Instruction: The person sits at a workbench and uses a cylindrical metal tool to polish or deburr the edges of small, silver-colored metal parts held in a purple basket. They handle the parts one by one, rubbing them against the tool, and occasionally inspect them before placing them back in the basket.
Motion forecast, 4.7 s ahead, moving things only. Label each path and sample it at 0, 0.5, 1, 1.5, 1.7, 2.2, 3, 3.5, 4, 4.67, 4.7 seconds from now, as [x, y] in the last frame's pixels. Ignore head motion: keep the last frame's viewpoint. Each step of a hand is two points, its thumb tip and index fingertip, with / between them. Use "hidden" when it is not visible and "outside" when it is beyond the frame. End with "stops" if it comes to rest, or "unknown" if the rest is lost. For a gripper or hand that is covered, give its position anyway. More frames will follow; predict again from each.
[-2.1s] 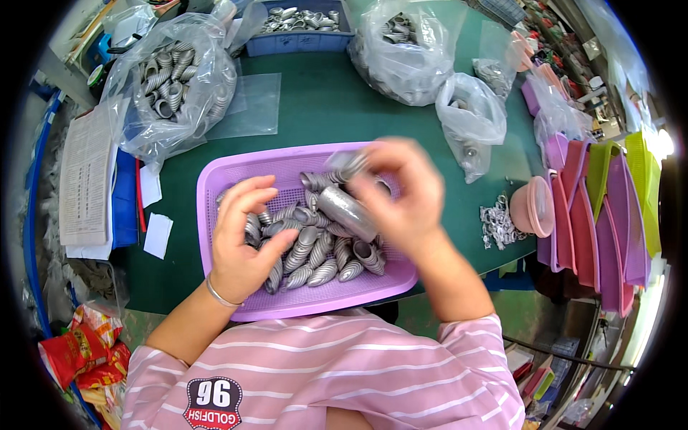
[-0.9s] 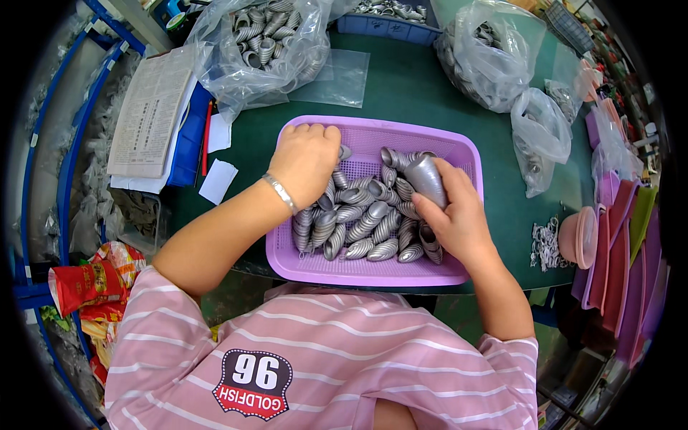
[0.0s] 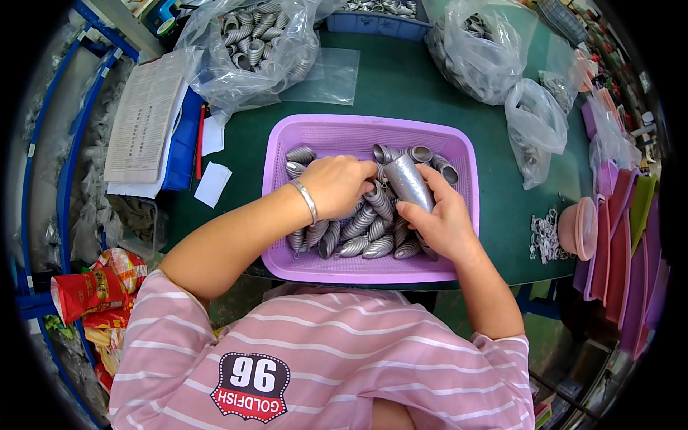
smooth metal cylinder tool: [410, 185] [414, 185] [402, 171] [472, 132] [400, 173] [410, 171] [418, 182] stops
ribbed silver metal part: [375, 185] [374, 177] [356, 171] [348, 169] [355, 162] [345, 173] [352, 223] [351, 231] [371, 195] [364, 190] [361, 195]
left hand: [371, 189]/[363, 180] [360, 181]/[347, 179] [341, 166]/[334, 162] [333, 162]/[324, 164] [338, 158]/[327, 159] [327, 173]/[329, 166] [340, 224]/[335, 220] [343, 233]/[337, 234] [353, 199]/[352, 201] unknown
right hand: [402, 206]/[411, 170] [405, 206]/[418, 164] [409, 197]/[435, 138] [436, 173]/[475, 112] [406, 196]/[417, 139] [410, 196]/[411, 151] [355, 243]/[351, 209] [358, 251]/[352, 216] [359, 216]/[373, 179] [366, 211]/[372, 184] [365, 216]/[367, 187]

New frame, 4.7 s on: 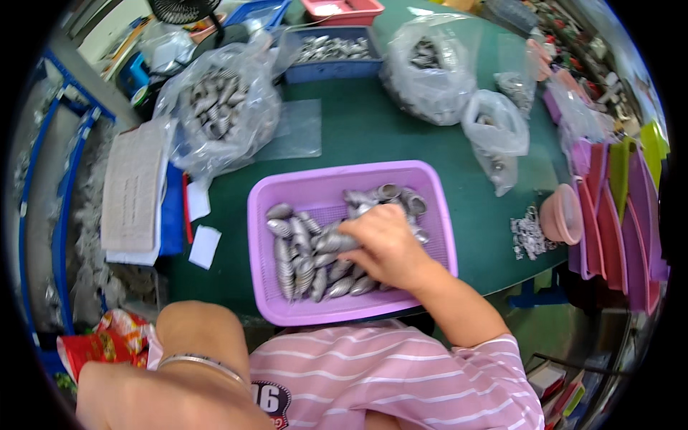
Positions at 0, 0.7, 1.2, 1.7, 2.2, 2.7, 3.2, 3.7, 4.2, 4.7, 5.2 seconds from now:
smooth metal cylinder tool: [385, 220] [385, 220] [385, 220] [373, 219] [379, 202] [407, 170] [405, 193] [380, 220] [413, 208] stops
ribbed silver metal part: hidden hidden hidden hidden [322, 205] [322, 216] [335, 229] [317, 233] hidden hidden hidden
right hand: [344, 259]/[341, 233] [342, 273]/[340, 264] [345, 248]/[344, 217] [362, 235]/[375, 213] [365, 213]/[381, 196] [394, 206]/[419, 140] [376, 229]/[386, 169] [384, 237]/[388, 187] [409, 218]/[419, 190] stops

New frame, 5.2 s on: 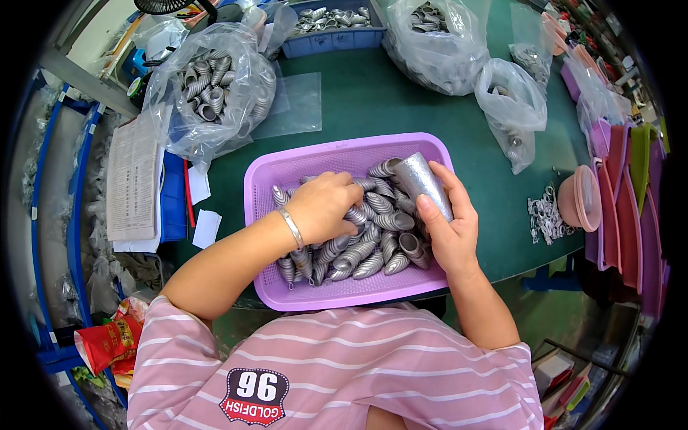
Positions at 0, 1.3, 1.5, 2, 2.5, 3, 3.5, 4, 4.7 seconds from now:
smooth metal cylinder tool: [424, 186] [422, 189] [417, 191] [397, 205] [395, 207] [396, 204] [408, 181] [519, 197] [397, 201]
ribbed silver metal part: hidden hidden hidden hidden [342, 195] [352, 196] [341, 204] [344, 200] [331, 215]
left hand: [348, 224]/[360, 196] [344, 214]/[343, 187] [337, 216]/[330, 195] [347, 219]/[326, 207] [329, 204]/[332, 188] [342, 188]/[340, 197] [336, 211]/[331, 196] [335, 210]/[331, 188] [329, 207]/[324, 211]
right hand: [421, 198]/[430, 168] [418, 199]/[429, 169] [414, 201]/[423, 171] [394, 218]/[403, 182] [392, 220]/[400, 185] [392, 219]/[402, 181] [410, 198]/[422, 150] [416, 223]/[449, 156] [394, 217]/[403, 175]

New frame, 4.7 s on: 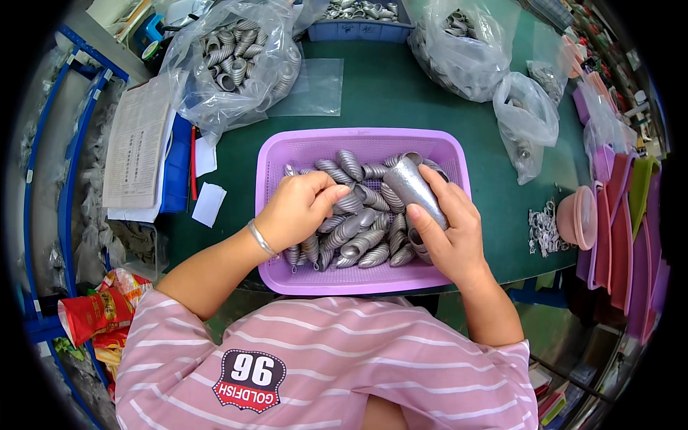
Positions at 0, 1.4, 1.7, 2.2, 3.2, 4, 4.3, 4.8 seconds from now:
smooth metal cylinder tool: [415, 193] [400, 205] [388, 205] hidden hidden [388, 215] stops
ribbed silver metal part: hidden [338, 183] [347, 185] [365, 214] [367, 205] [362, 250] [367, 266] [369, 276]
left hand: [343, 192]/[337, 196] [334, 184]/[328, 181] [333, 190]/[334, 182] [353, 221]/[347, 208] [356, 208]/[343, 206] [337, 248]/[344, 238] [340, 269]/[336, 260] [338, 271]/[342, 258]
right hand: [411, 209]/[424, 169] [399, 219]/[406, 175] [390, 224]/[393, 182] [359, 236]/[368, 208] [365, 232]/[375, 212] [362, 260]/[363, 251] [357, 282]/[358, 258] [364, 297]/[365, 256]

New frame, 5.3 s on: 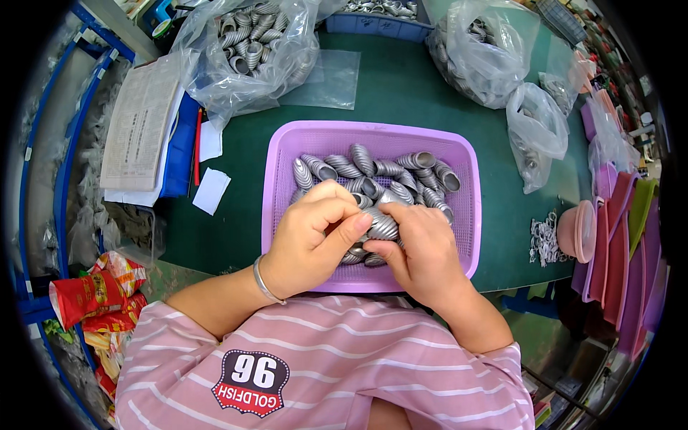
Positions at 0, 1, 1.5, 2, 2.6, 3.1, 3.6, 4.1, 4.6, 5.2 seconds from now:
smooth metal cylinder tool: [393, 200] [393, 207] [393, 211] [403, 199] [397, 221] [478, 185] [424, 192] [419, 186] [419, 186] [416, 194]
ribbed silver metal part: hidden [351, 186] [350, 179] [357, 187] [359, 201] [358, 193] [362, 193] [392, 226] hidden hidden
left hand: [368, 222]/[360, 227] [341, 209]/[338, 196] [350, 192]/[343, 172] [347, 195]/[340, 186] [348, 201]/[347, 195] [344, 195]/[344, 193] [351, 201]/[353, 189] [386, 247]/[383, 197] [322, 186]/[317, 169] [348, 210]/[346, 193]
right hand: [365, 246]/[386, 208] [396, 232]/[407, 203] [403, 232]/[409, 198] [406, 220]/[415, 180] [410, 234]/[399, 194] [431, 217]/[464, 165] [424, 212]/[434, 170] [398, 229]/[396, 200] [533, 128]/[538, 122] [381, 213]/[379, 200]

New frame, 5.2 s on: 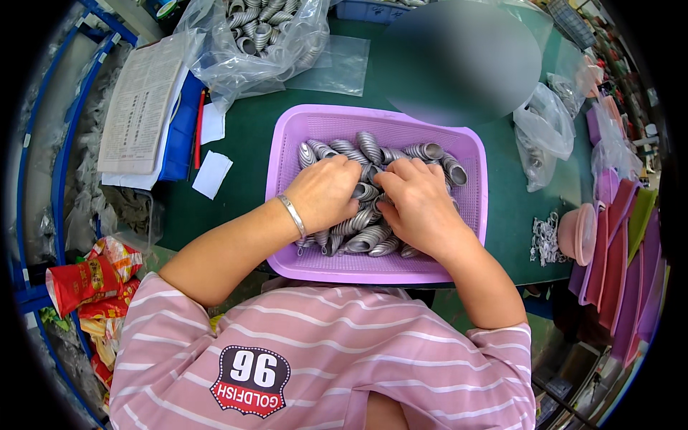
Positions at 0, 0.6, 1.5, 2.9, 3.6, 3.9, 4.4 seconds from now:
smooth metal cylinder tool: [425, 185] [421, 192] [405, 201] [422, 167] [441, 170] stops
ribbed silver metal part: [364, 191] [346, 192] [360, 179] [366, 160] [367, 165] hidden hidden
left hand: [352, 198]/[351, 181] [342, 198]/[349, 175] [351, 191]/[345, 178] [352, 167]/[343, 165] [330, 161]/[336, 154] [300, 164]/[308, 154] [344, 165]/[344, 143]
right hand: [387, 203]/[385, 189] [415, 198]/[432, 157] [401, 220]/[406, 175] [413, 213]/[443, 145] [433, 185]/[453, 145] [433, 187]/[454, 151] [433, 188]/[453, 151]

